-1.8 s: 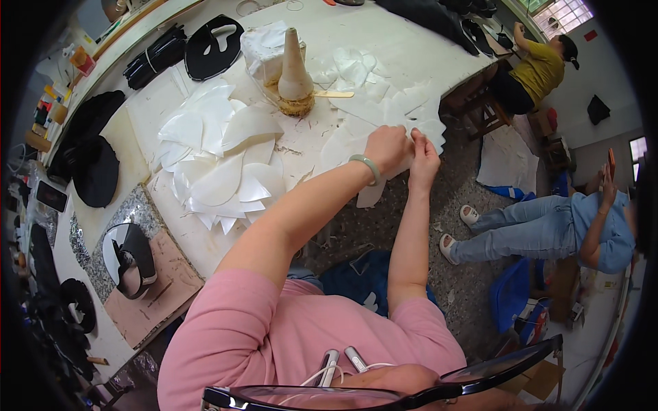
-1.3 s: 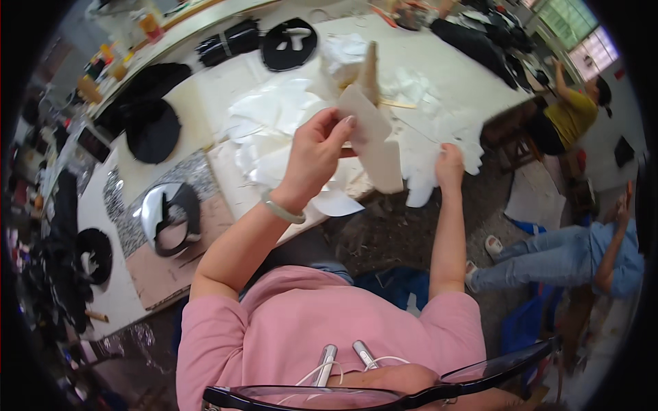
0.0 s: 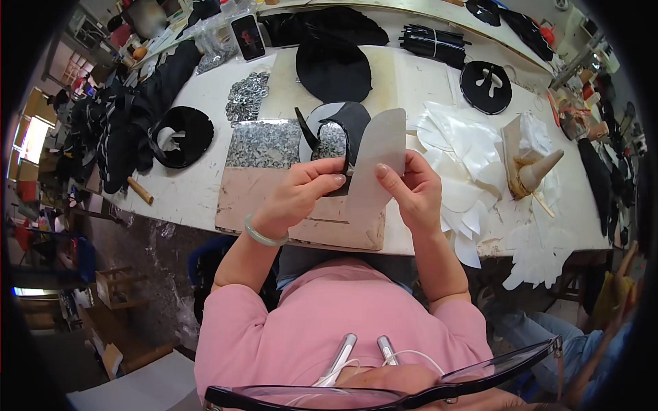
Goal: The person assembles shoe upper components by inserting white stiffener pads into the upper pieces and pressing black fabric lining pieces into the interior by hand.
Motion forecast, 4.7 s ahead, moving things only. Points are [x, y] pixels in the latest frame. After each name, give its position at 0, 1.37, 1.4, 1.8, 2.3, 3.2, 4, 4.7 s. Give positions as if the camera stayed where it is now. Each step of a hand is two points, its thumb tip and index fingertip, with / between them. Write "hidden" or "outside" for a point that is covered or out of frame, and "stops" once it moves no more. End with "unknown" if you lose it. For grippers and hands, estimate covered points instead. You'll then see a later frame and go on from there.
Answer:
white stiffener pad: [376, 164] [348, 194] [346, 194] [338, 205] [311, 175] [298, 182] [308, 195] hidden
glossy black shoe upper: [333, 142] [320, 146] [319, 146] [322, 150] [317, 143] [288, 154] [275, 162] [306, 106]
left hand: [341, 178]/[358, 168] [333, 205]/[337, 208] [332, 205]/[336, 208] [325, 205]/[332, 199] [308, 176]/[316, 165] [306, 190]/[309, 177] [301, 190]/[305, 176] [309, 194]/[306, 171]
right hand: [382, 171]/[381, 156] [357, 179]/[363, 150] [356, 178]/[361, 147] [341, 187]/[353, 141] [335, 195]/[346, 198] [324, 193]/[334, 196] [317, 187]/[332, 173] [344, 134]/[326, 117]

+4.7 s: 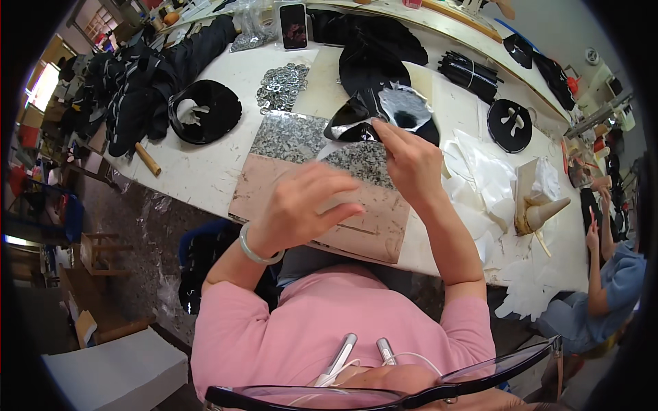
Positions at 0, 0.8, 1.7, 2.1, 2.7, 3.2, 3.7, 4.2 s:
glossy black shoe upper: [378, 115] [370, 143] [340, 171] [342, 174] [342, 174] [342, 174] [342, 173] [356, 185]
black fabric lining piece: [374, 68] [374, 68] [374, 68] [374, 68] [383, 83] [377, 94] [442, 108] [366, 163]
left hand: [349, 201]/[351, 177] [327, 149]/[337, 113] [309, 166]/[300, 139] [298, 168]/[285, 143] [380, 109]/[395, 120] [374, 156]/[381, 135] [325, 119]/[329, 111] [324, 119]/[325, 119]
right hand: [388, 147]/[376, 127] [406, 171]/[405, 127] [385, 142]/[394, 125] [381, 123]/[382, 103] [398, 129]/[394, 119] [371, 63]/[368, 60] [434, 67]/[421, 60] [331, 138]/[336, 138]

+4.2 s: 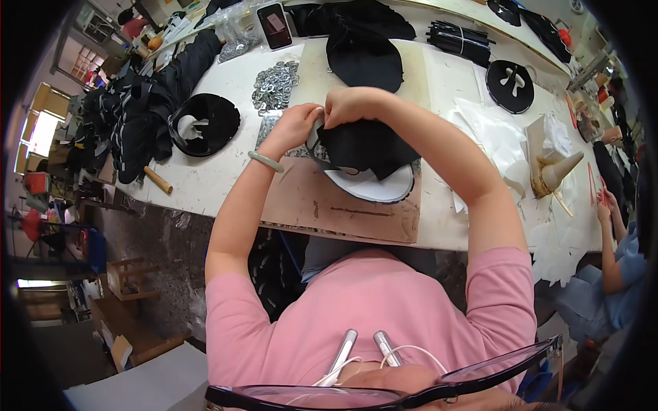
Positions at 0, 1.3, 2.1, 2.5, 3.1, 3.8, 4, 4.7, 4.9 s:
glossy black shoe upper: [362, 170] [361, 161] [351, 146] [354, 155] [355, 151] [365, 141] [367, 140] [375, 143] [374, 154]
black fabric lining piece: [368, 146] [356, 137] [354, 132] [352, 137] [350, 134] [358, 124] [361, 123] [362, 131] [361, 139]
left hand: [319, 111]/[320, 111] [318, 111]/[323, 111] [313, 108]/[321, 109] [315, 111]/[319, 110] [317, 114]/[315, 114] [322, 108]/[320, 106] [323, 108]/[330, 106] [331, 122]/[330, 119] [326, 124]/[322, 122]
right hand: [329, 128]/[334, 127] [330, 113]/[334, 112] [322, 112]/[331, 108] [326, 111]/[330, 104] [326, 112]/[329, 101] [338, 109]/[351, 96] [340, 111]/[347, 96] [342, 123]/[348, 105] [352, 128]/[363, 117]

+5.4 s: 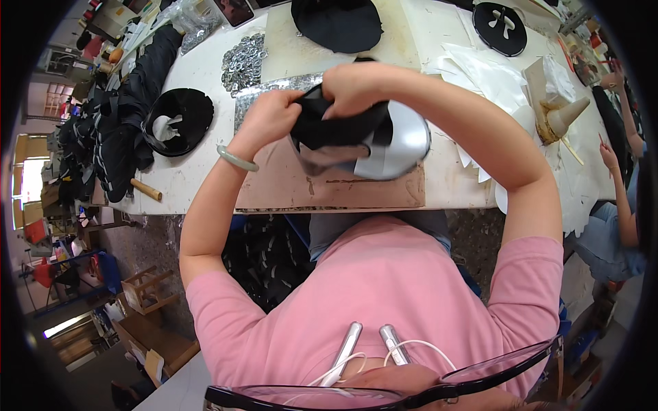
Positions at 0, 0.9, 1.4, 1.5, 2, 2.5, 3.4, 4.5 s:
glossy black shoe upper: [360, 139] [334, 160] [325, 168] [325, 168] [335, 177] [339, 173] [325, 129] [324, 139]
black fabric lining piece: [341, 121] [348, 162] [339, 151] [340, 152] [344, 166] [347, 155] [323, 138] [331, 134]
left hand: [296, 108]/[308, 99] [283, 133]/[282, 128] [272, 149]/[284, 139] [274, 152]/[290, 136] [298, 155]/[298, 156] [302, 154]/[315, 134] [284, 114]/[282, 94] [292, 177]/[251, 150]
right hand: [326, 124]/[340, 111] [311, 132]/[320, 129] [304, 137]/[318, 127] [302, 137]/[318, 128] [313, 151]/[331, 132] [324, 138]/[345, 124] [323, 88]/[298, 101] [321, 163]/[325, 134]

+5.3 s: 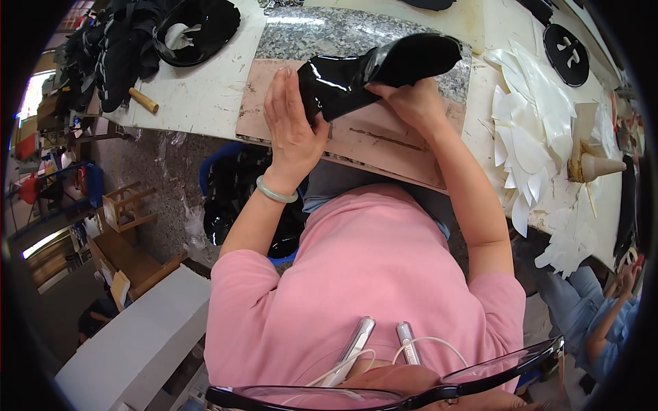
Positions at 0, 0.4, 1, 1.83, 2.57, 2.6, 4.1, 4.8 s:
glossy black shoe upper: [370, 76] [373, 53] [367, 54] [360, 41] [355, 103] [356, 103] [352, 107] [351, 108]
black fabric lining piece: [396, 67] [384, 50] [382, 52] [369, 32] [363, 91] [363, 92] [357, 96] [357, 95]
left hand: [316, 116]/[293, 70] [356, 128]/[365, 100] [358, 124]/[370, 95] [392, 87]/[405, 62] [339, 76]/[347, 43] [340, 77]/[348, 44] [339, 89]/[355, 73] [344, 126]/[361, 64]
right hand: [370, 87]/[385, 59] [373, 84]/[383, 55] [403, 64]/[408, 51] [414, 42]/[427, 32] [415, 101]/[405, 85] [415, 105]/[403, 87] [394, 130]/[364, 113] [381, 68]/[384, 64]

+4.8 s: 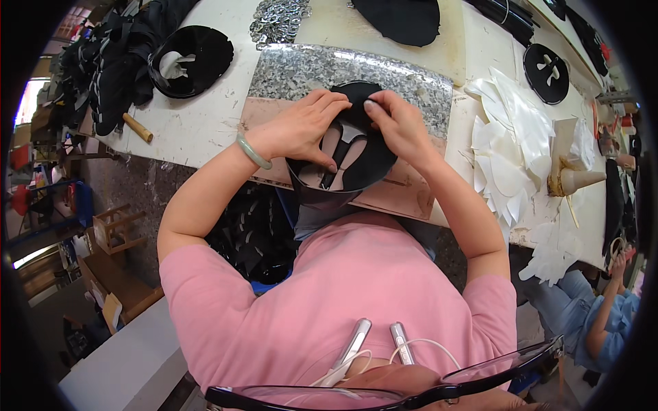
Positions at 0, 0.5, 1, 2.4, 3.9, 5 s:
glossy black shoe upper: [339, 146] [343, 146] [339, 142] [366, 107] [383, 77] [404, 123]
black fabric lining piece: [344, 134] [348, 131] [341, 128] [365, 116] [381, 82] [400, 133]
left hand: [333, 163]/[349, 104] [322, 158]/[348, 121] [323, 121]/[340, 101] [287, 100]/[285, 84] [344, 59]/[335, 62] [410, 160]/[415, 136]
right hand: [367, 107]/[370, 102] [357, 170]/[350, 144] [366, 131]/[351, 108] [319, 119]/[320, 84] [340, 81]/[343, 76] [429, 159]/[428, 132]

